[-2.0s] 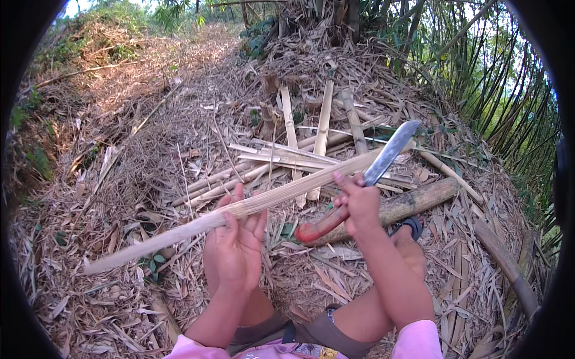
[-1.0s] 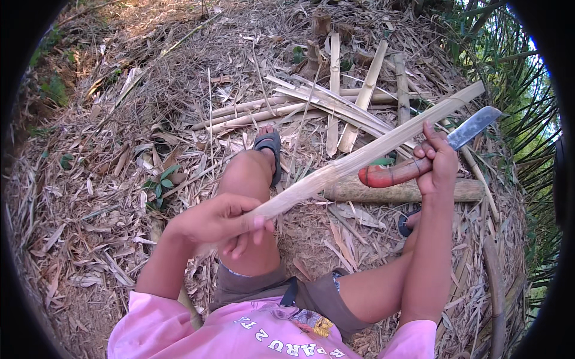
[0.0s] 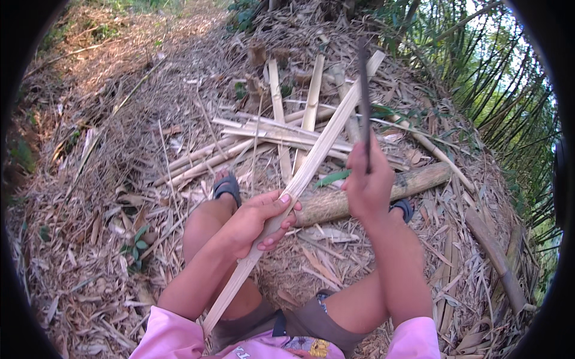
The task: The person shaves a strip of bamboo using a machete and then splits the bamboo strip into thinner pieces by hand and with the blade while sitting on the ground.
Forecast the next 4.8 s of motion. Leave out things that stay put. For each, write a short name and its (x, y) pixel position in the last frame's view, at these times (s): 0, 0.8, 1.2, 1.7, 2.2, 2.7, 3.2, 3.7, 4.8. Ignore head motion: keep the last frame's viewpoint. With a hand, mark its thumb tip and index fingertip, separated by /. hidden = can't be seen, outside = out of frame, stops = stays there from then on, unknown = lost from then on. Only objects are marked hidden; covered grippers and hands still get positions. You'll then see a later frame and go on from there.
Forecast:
machete with red handle: (366, 126) (316, 170) (304, 193) (388, 129) (426, 134) (293, 203) (278, 213) (278, 220) (289, 202)
long flat bamboo strip: (295, 188) (317, 161) (319, 172) (328, 200) (303, 188) (290, 181) (292, 183) (291, 191) (297, 194)
left hand: (286, 196)/(296, 206) (296, 193)/(301, 211) (287, 206)/(293, 225) (274, 264)/(276, 282) (244, 286)/(249, 296) (292, 212)/(285, 227) (299, 230)/(287, 236) (293, 246)/(291, 239) (287, 262)/(276, 265)
right hand: (353, 140)/(353, 154) (321, 186)/(355, 181) (314, 195)/(348, 188) (392, 142)/(398, 162) (430, 137)/(418, 159) (297, 214)/(328, 207) (285, 224)/(314, 211) (282, 233)/(316, 211) (296, 216)/(329, 204)

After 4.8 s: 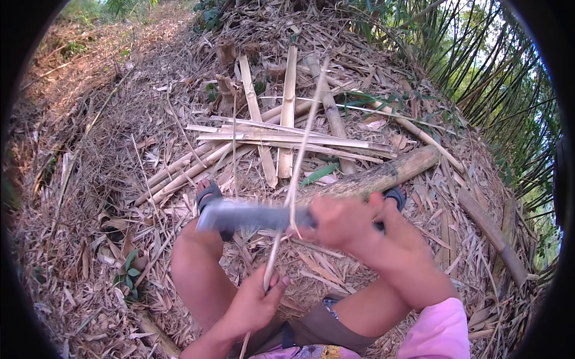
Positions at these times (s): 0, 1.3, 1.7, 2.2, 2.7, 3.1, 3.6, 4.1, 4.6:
machete with red handle: (280, 217) (366, 133) (264, 225) (286, 196) (320, 163) (357, 125) (297, 149) (272, 227) (325, 160)
long flat bamboo strip: (287, 206) (272, 215) (280, 199) (278, 213) (290, 212) (302, 235) (262, 197) (277, 197) (297, 216)
left hand: (287, 281)/(276, 286) (244, 276)/(263, 292) (266, 243)/(279, 258) (267, 272)/(276, 286) (268, 293)/(272, 303) (262, 324)/(265, 334) (244, 238)/(267, 250) (261, 242)/(277, 248) (265, 280)/(279, 284)
right hand: (290, 232)/(324, 213) (366, 134)/(368, 157) (266, 242)/(304, 223) (289, 218)/(323, 201) (320, 175)/(345, 170) (362, 133)/(373, 152) (309, 162)/(329, 182) (280, 239)/(312, 214) (326, 169)/(351, 170)

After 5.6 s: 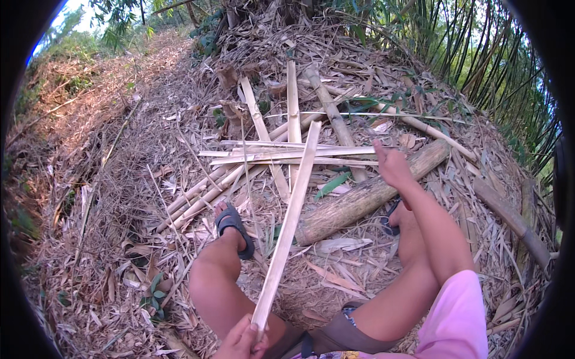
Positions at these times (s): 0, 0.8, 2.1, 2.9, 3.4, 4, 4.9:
machete with red handle: (376, 139) (317, 161) (356, 130) (369, 146) (300, 184) (373, 140) (347, 219)
long flat bamboo strip: (287, 235) (282, 207) (304, 235) (273, 228) (291, 231) (214, 179) (225, 151)
left hand: (253, 320)/(267, 327) (282, 238)/(279, 238) (261, 311)/(274, 313) (266, 279)/(267, 273) (275, 287)/(289, 284) (184, 280)/(187, 266) (217, 187)/(208, 184)
right hand: (375, 142)/(380, 163) (323, 170)/(341, 197) (363, 139)/(378, 153) (363, 147)/(372, 175) (309, 205)/(339, 200) (376, 143)/(380, 177) (366, 229)/(377, 220)

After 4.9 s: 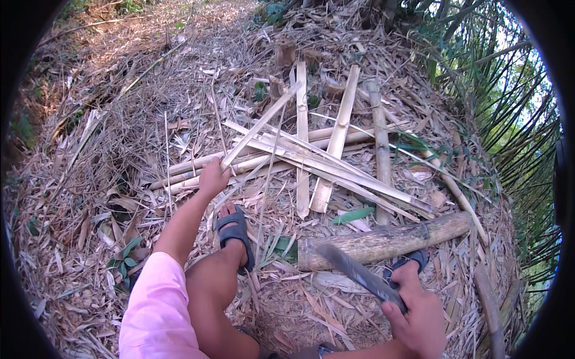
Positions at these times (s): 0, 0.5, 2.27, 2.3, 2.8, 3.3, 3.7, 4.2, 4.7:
machete with red handle: (373, 283) (371, 316) (358, 350) (358, 350) (353, 340) (362, 343) (361, 341) (364, 344) (366, 353)
long flat bamboo strip: (252, 133) (253, 89) (302, 178) stops
left hand: (228, 170)/(219, 163) (245, 121)/(237, 119) (294, 184)/(290, 182) (292, 186)/(287, 183) (266, 193)/(261, 190) (249, 179)/(245, 176) (269, 188)/(260, 184) (255, 182)/(244, 184) (295, 204)/(286, 199)
right hand: (390, 305)/(400, 294) (389, 281)/(396, 289) (394, 253)/(389, 264) stops

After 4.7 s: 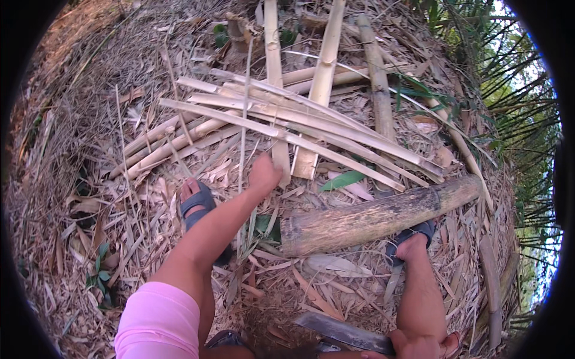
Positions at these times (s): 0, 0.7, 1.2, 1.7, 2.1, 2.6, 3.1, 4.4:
machete with red handle: (368, 339) (355, 335) (349, 332) (341, 332) (326, 334) (322, 330) (307, 324) hidden
wide curved bamboo slat: (275, 83) (275, 83) (275, 83) (275, 83) (275, 83) (277, 92) (271, 81) (527, 146)
bunch of split bamboo strips: (313, 121) (313, 121) (313, 121) (310, 125) (316, 134) (319, 162) stops
left hand: (280, 168)/(269, 161) (277, 168)/(271, 168) (271, 167)/(264, 167) (286, 109)/(278, 90) (297, 110)/(276, 109) (282, 94)/(258, 83) (278, 99)/(258, 90) (367, 192)/(371, 153)

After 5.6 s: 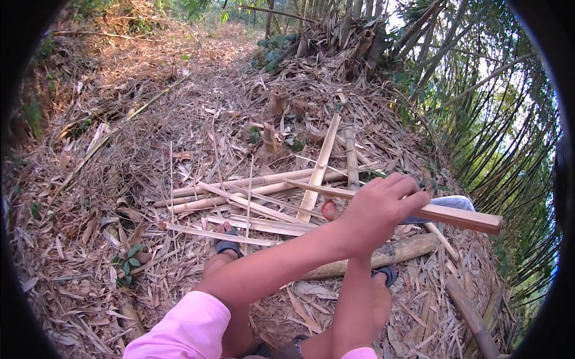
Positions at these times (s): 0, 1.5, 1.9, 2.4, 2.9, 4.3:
machete with red handle: (415, 214) (315, 329) (321, 287) (328, 168) (321, 164) (322, 170)
wide curved bamboo slat: (395, 206) (302, 118) (323, 145) (307, 166) (303, 168) (303, 177)
left hand: (403, 212)/(425, 191) (303, 126)/(300, 117) (313, 146)/(313, 139) (296, 163)/(309, 155) (298, 165)/(306, 157) (298, 176)/(305, 162)
right hand: (380, 187)/(378, 181) (285, 335)/(285, 336) (308, 311)/(307, 298) (327, 221)/(318, 211) (316, 222)/(315, 216) (317, 225)/(316, 226)

